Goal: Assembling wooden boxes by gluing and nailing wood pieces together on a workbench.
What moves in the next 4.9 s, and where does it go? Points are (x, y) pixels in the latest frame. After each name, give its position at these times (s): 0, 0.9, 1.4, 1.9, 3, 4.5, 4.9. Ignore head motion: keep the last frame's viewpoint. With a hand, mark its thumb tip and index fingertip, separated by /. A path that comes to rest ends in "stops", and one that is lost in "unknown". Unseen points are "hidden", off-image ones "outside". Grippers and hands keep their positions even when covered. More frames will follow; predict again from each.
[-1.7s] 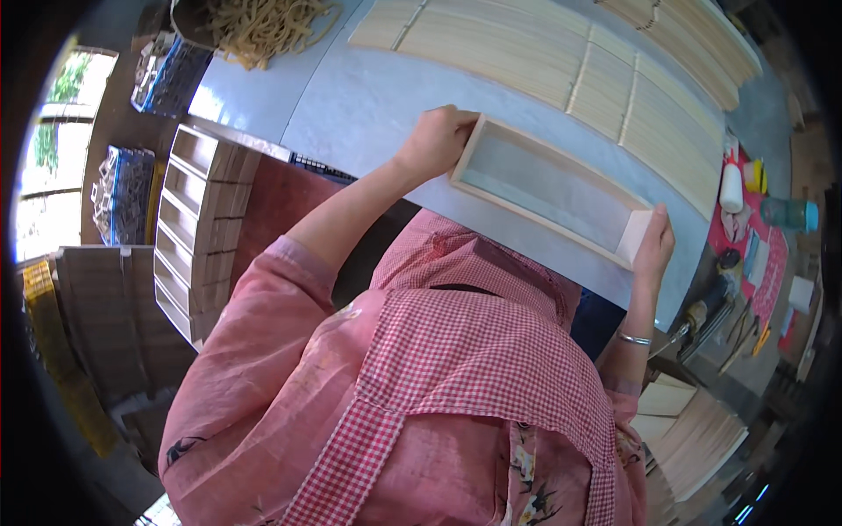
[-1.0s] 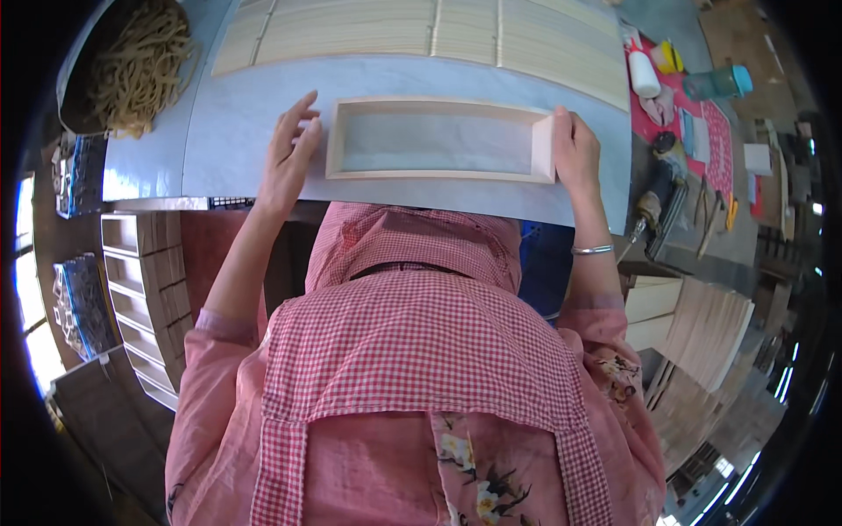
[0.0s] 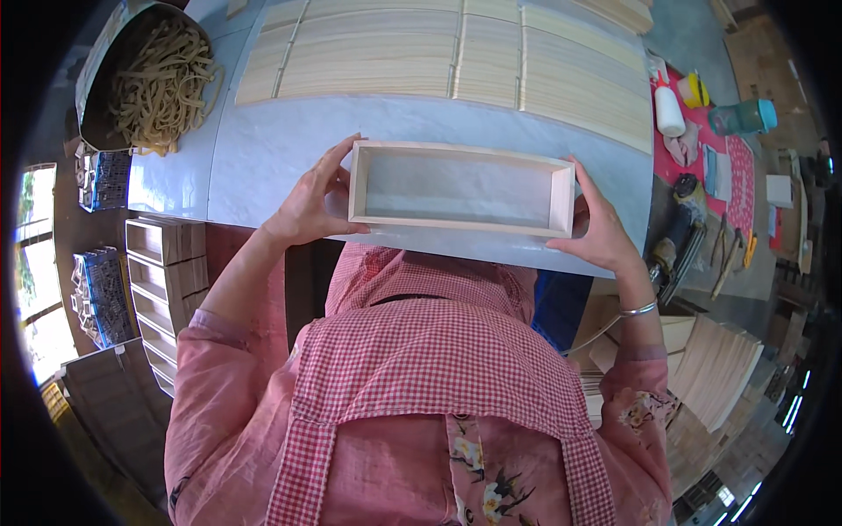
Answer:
rectangular wooden box frame: (462, 188) (454, 169) (454, 172) (472, 165) (484, 157) (470, 164) (470, 164)
white glue bottle with red nozzle: (668, 109) (668, 109) (665, 105) (611, 163) (437, 181) (589, 201) (620, 216)
left hand: (363, 226)/(358, 138) (360, 210)/(361, 124) (309, 204)/(311, 188) (390, 201)/(363, 150) (397, 203)/(376, 156) (387, 202)/(370, 156) (385, 200)/(367, 156)
right hand: (552, 248)/(572, 159) (563, 223)/(578, 151) (656, 110)/(674, 117) (628, 182)/(645, 158) (445, 204)/(464, 152) (577, 217)/(621, 191) (607, 230)/(649, 211)

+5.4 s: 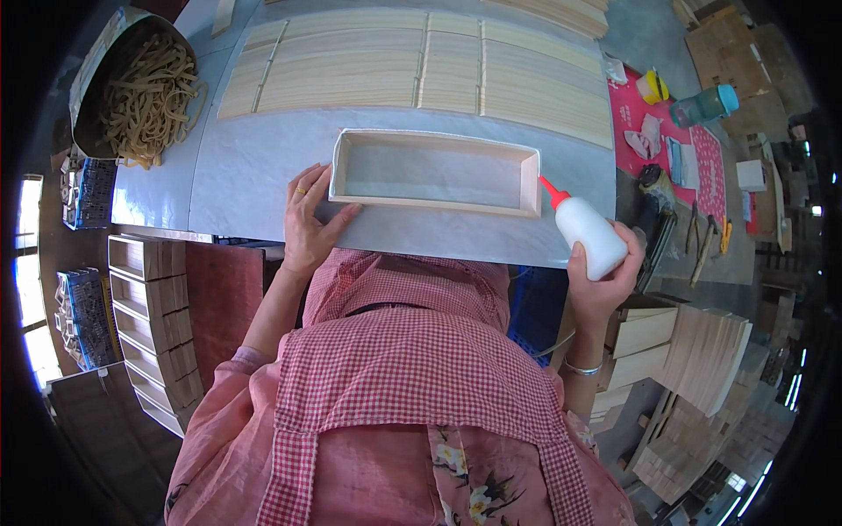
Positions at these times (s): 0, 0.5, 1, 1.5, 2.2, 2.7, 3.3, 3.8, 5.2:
white glue bottle with red nozzle: (587, 233) (561, 262) (409, 228) (457, 241) (547, 264) (583, 272) (639, 170) (614, 106) (614, 106)
left hand: (354, 206)/(337, 165) (351, 202)/(333, 164) (360, 206)/(343, 164) (359, 205)/(341, 164) (354, 204)/(338, 167) (351, 204)/(334, 166) (344, 212)/(328, 176) (313, 221)/(295, 187) (281, 163)/(269, 137)
right hand: (576, 250)/(616, 226) (548, 284)/(594, 255) (410, 254)/(433, 203) (452, 264)/(486, 220) (539, 283)/(582, 254) (575, 288)/(615, 269) (633, 180)/(655, 185) (630, 99)/(644, 107) (570, 401)/(570, 416)

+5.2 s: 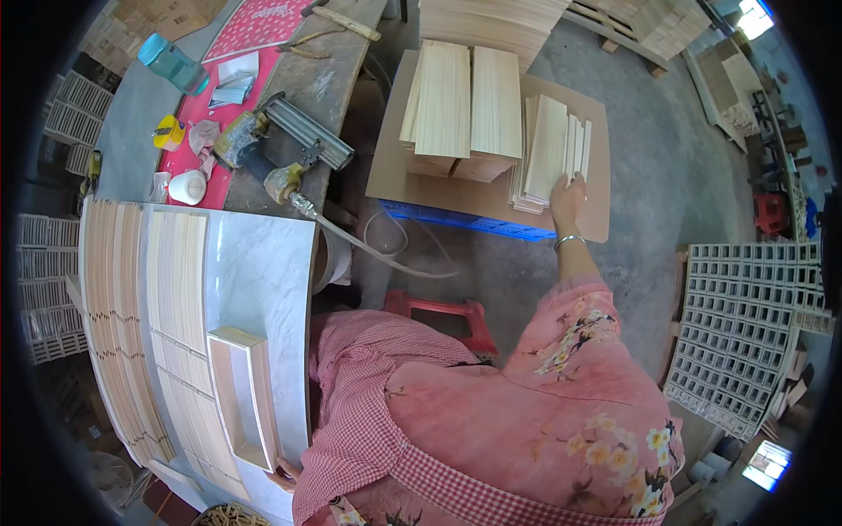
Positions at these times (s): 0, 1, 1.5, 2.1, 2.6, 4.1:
bunch of narrow wooden strips: (576, 149) (576, 160) (577, 170) (314, 24) (299, 56) (299, 56)
wide flat wooden panel: (443, 99) (443, 99) (443, 99) (443, 99) (438, 96) (259, 397)
left hand: (280, 463)/(264, 466) (264, 448)/(248, 448) (289, 460)/(268, 465) (299, 459)/(275, 464) (283, 460)/(265, 466) (254, 482)/(242, 470)
right hand: (552, 178)/(573, 176) (564, 193)/(574, 196) (566, 179)/(570, 178) (343, 64)/(347, 35) (397, 75)/(408, 48) (271, 365)/(212, 377)

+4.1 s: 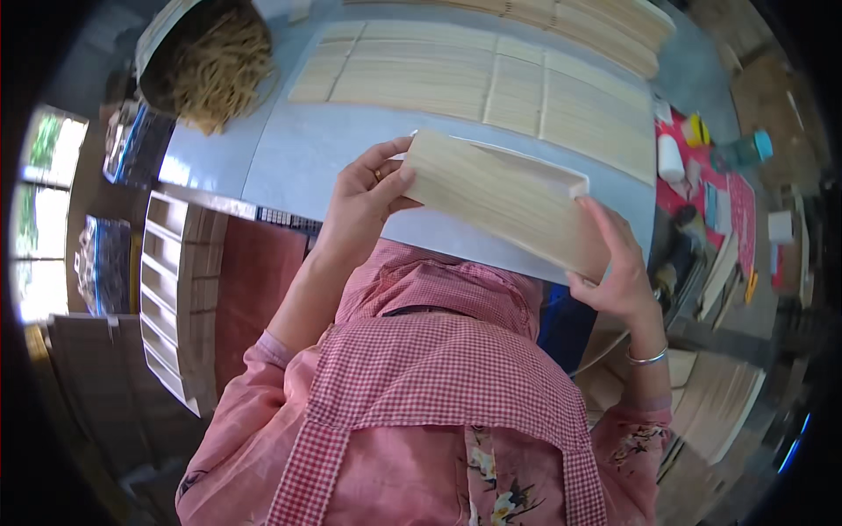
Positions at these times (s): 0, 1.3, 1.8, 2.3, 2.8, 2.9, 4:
wide flat wooden panel: (503, 204) (487, 186) stops
left hand: (396, 167)/(397, 141) (390, 199)/(389, 188) (392, 198)/(392, 186) (388, 195)/(387, 184) (385, 197)/(384, 190) (383, 196)/(384, 190) (325, 182)/(324, 155)
right hand: (578, 268)/(588, 199) (563, 227)/(561, 186) (561, 230)/(555, 191) (587, 246)/(591, 234) (584, 244)/(585, 243) (581, 243)/(581, 243) (714, 315)/(715, 315)

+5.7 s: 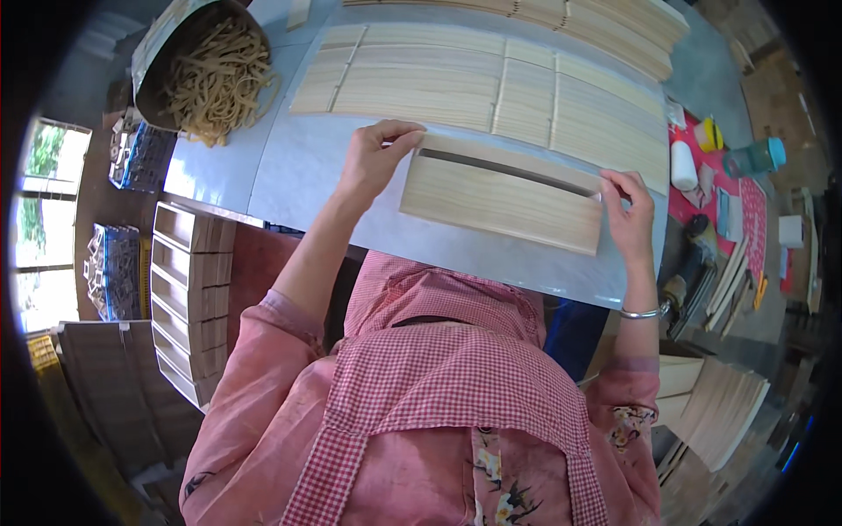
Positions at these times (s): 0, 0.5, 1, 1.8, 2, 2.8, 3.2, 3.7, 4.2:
rectangular wooden box frame: (505, 176) hidden hidden hidden hidden hidden (564, 215) (566, 219) hidden
single narrow wooden strip: (510, 158) (507, 163) (509, 168) (524, 174) (503, 169) (517, 168) (519, 168) stops
left hand: (416, 138)/(419, 133) (417, 143)/(418, 140) (402, 156)/(403, 152) (473, 199)/(472, 145) (544, 254)/(556, 208) (542, 244)/(553, 212) (546, 243)/(554, 209) (545, 245)/(553, 212) (546, 247)/(573, 200)
right hand: (603, 188)/(601, 176) (603, 191)/(604, 187) (605, 212)/(604, 204) (590, 218)/(599, 210) (584, 219)/(595, 209) (580, 219)/(591, 210) (583, 262)/(586, 253) (580, 265)/(583, 271) (583, 226)/(593, 206)

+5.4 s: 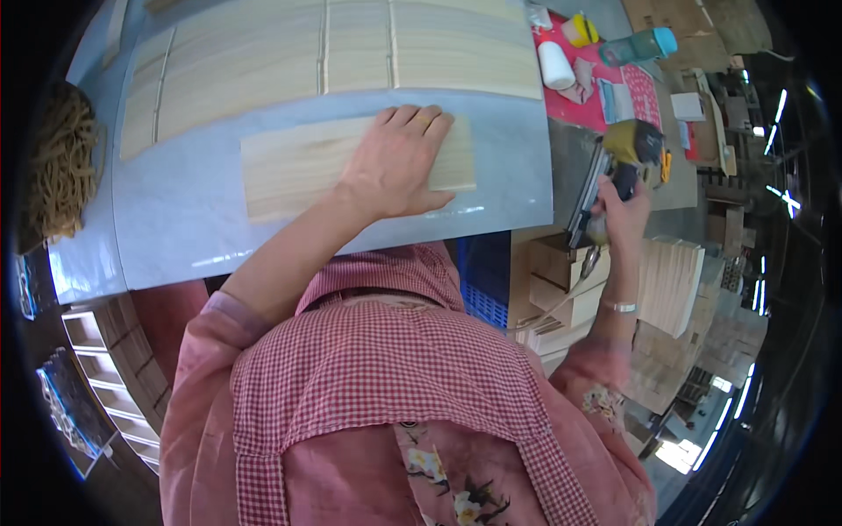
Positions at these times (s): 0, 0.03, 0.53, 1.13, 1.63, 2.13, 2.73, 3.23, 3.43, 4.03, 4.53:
wide flat wooden panel: (353, 174) (353, 174) (350, 175) (352, 176) (354, 179) (352, 181) (356, 185) (354, 186) (345, 179) (395, 157) (395, 157)
single narrow wooden strip: (353, 129) (352, 129) (346, 129) (348, 131) (348, 133) (348, 135) (350, 140) (347, 141) (336, 135) (390, 115) (389, 117)
yellow pneumatic nail gun: (618, 164) (623, 170) (549, 238) (543, 233) (547, 203) (545, 194) (542, 139) (540, 122) (542, 122) (536, 212) (528, 210)
left hand: (441, 181)/(441, 114) (441, 180)/(440, 113) (445, 176)/(440, 122) (444, 181)/(442, 121) (445, 180)/(440, 125) (446, 181)/(442, 115) (446, 185)/(436, 119) (447, 188)/(435, 120) (427, 196)/(416, 107) (366, 173)/(358, 114) (369, 181)/(362, 111)
right hand: (602, 179)/(609, 175) (605, 185)/(611, 178) (534, 260)/(543, 243) (524, 252)/(531, 245) (523, 220)/(534, 216) (527, 210)/(537, 210) (527, 158)/(535, 153) (532, 143)/(544, 144) (531, 151)/(545, 151) (521, 233)/(532, 226) (506, 234)/(515, 226)

